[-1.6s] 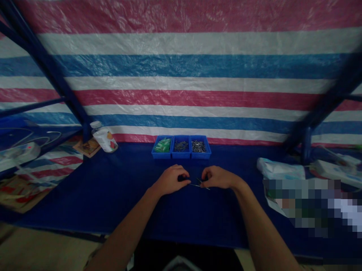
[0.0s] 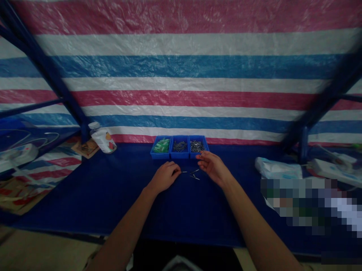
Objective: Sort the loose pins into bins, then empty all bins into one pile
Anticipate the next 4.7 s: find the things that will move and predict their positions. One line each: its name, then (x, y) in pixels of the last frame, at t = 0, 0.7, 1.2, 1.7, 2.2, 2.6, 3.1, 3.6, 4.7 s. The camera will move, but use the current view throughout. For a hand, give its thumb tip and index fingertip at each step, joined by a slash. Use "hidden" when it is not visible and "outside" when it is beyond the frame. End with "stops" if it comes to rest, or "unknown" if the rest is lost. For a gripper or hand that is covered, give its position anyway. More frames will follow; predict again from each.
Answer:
small metal pin: (184, 172) (184, 171) (184, 171) (184, 172) (184, 171) (185, 167) (182, 166) (196, 157) hidden
right hand: (200, 153)/(200, 153) (196, 159)/(200, 155) (202, 158)/(202, 155) (201, 153)/(203, 152) (204, 148)/(209, 158) (189, 163)/(189, 158) (185, 171)/(177, 165) (199, 155)/(198, 152) (195, 173)/(194, 170)

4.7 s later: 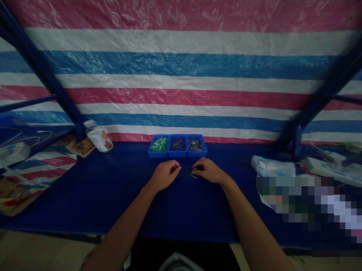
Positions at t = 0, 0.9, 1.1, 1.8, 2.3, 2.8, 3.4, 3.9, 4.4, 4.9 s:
small metal pin: (193, 170) (183, 167) (183, 167) (190, 158) (205, 152) hidden hidden hidden hidden hidden
small metal pin: hidden hidden hidden (191, 173) (191, 173) (191, 173) (189, 156) (194, 158) (203, 152) hidden
right hand: (193, 171)/(191, 169) (186, 167)/(184, 169) (186, 169)/(183, 169) (190, 158)/(189, 155) (204, 147)/(207, 154) (190, 164)/(194, 168) (191, 161)/(185, 157) (198, 153)/(197, 151) (203, 147)/(204, 155) (192, 159)/(193, 162)

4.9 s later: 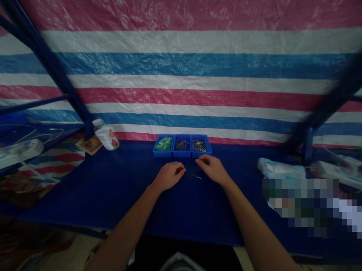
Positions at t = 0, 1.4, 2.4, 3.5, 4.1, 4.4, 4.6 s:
blue plastic bin: (182, 146) (182, 146) (182, 146) (183, 147) (197, 151) (199, 156) (196, 156)
bunch of dark pins: (182, 145) (182, 145) (182, 145) (183, 146) (195, 158) (197, 163) (195, 163)
small metal pin: (199, 177) (192, 163) (202, 153) hidden hidden hidden hidden
left hand: (185, 169)/(184, 172) (184, 169)/(184, 171) (184, 169)/(184, 172) (176, 158)/(179, 155) (184, 163)/(186, 163) (186, 169)/(191, 160) (193, 178)/(192, 157)
right hand: (197, 160)/(198, 162) (197, 159)/(196, 158) (203, 152)/(201, 154) (199, 151)/(202, 160) (209, 147)/(214, 140) (210, 149)/(212, 142) (205, 151)/(209, 142)

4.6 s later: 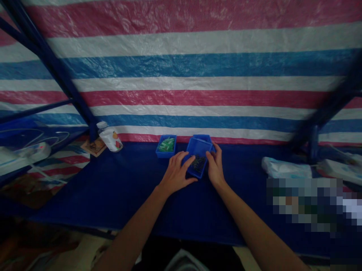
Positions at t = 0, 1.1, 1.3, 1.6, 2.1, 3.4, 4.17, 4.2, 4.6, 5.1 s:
blue plastic bin: (199, 157) (194, 154) (194, 155) (194, 155) (193, 157) (195, 156) (192, 158) stops
bunch of dark pins: (198, 163) (192, 163) (192, 163) (191, 163) (191, 164) (194, 167) (194, 169) (194, 168) (192, 171) (191, 176)
left hand: (195, 178)/(195, 157) (195, 175)/(179, 148) (194, 175)/(179, 148) (195, 175)/(179, 148) (192, 174)/(181, 147) (178, 164)/(179, 155) (189, 127)/(188, 126) (186, 126)/(186, 126) (181, 178)/(177, 163) (192, 180)/(182, 162)
right hand: (207, 151)/(211, 142) (199, 161)/(203, 147) (198, 162)/(203, 148) (199, 162)/(202, 148) (199, 163)/(201, 150) (200, 161)/(204, 147) (198, 165)/(199, 151) (198, 165)/(199, 151) (196, 167)/(197, 153) (194, 169)/(195, 156)

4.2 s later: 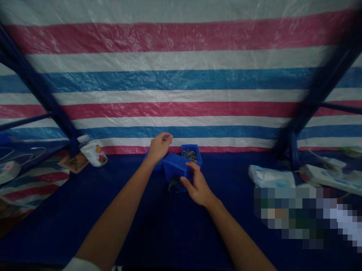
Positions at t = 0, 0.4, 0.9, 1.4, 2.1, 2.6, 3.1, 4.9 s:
blue plastic bin: (176, 170) (175, 171) (174, 170) (180, 165) (172, 155) stops
blue plastic bin: (192, 154) (192, 154) (192, 154) (192, 154) (191, 155) (191, 157) (193, 160) (200, 162)
bunch of dark pins: (175, 184) (173, 186) (171, 191) stops
bunch of silver pins: (190, 155) (190, 155) (190, 155) (190, 155) (190, 155) (190, 158) (192, 159) (195, 178)
left hand: (171, 137)/(172, 137) (167, 193)/(164, 176) (179, 194)/(169, 175) (177, 191)/(167, 168) (170, 164)/(166, 162) (170, 164)/(168, 163) (168, 169)/(170, 159) (185, 176)/(187, 173)
right hand: (182, 178)/(184, 163) (180, 180)/(181, 165) (178, 183)/(179, 169) (183, 176)/(190, 161) (194, 162)/(196, 158) (194, 167)/(194, 164) (199, 163)/(202, 164) (204, 157)/(202, 154)

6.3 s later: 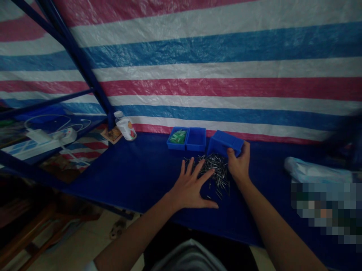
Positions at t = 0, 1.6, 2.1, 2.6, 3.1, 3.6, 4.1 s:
blue plastic bin: (226, 145) (226, 136) (219, 141) stops
bunch of dark pins: (203, 168) (203, 168) (203, 168) (203, 168) (205, 166) (203, 165) (195, 167)
bunch of silver pins: (217, 172) (220, 172) (220, 172) (220, 172) (217, 171) (212, 167) (201, 166)
left hand: (218, 211)/(214, 169) (208, 173)/(203, 154) (208, 173)/(203, 155) (207, 175)/(204, 158) (208, 175)/(206, 157) (210, 176)/(209, 157) (204, 174)/(203, 159)
right hand: (228, 147)/(235, 141) (239, 122)/(242, 124) (221, 131)/(223, 132) (219, 142)/(225, 138) (222, 166)/(224, 157) (208, 166)/(212, 156) (199, 164)/(200, 157)

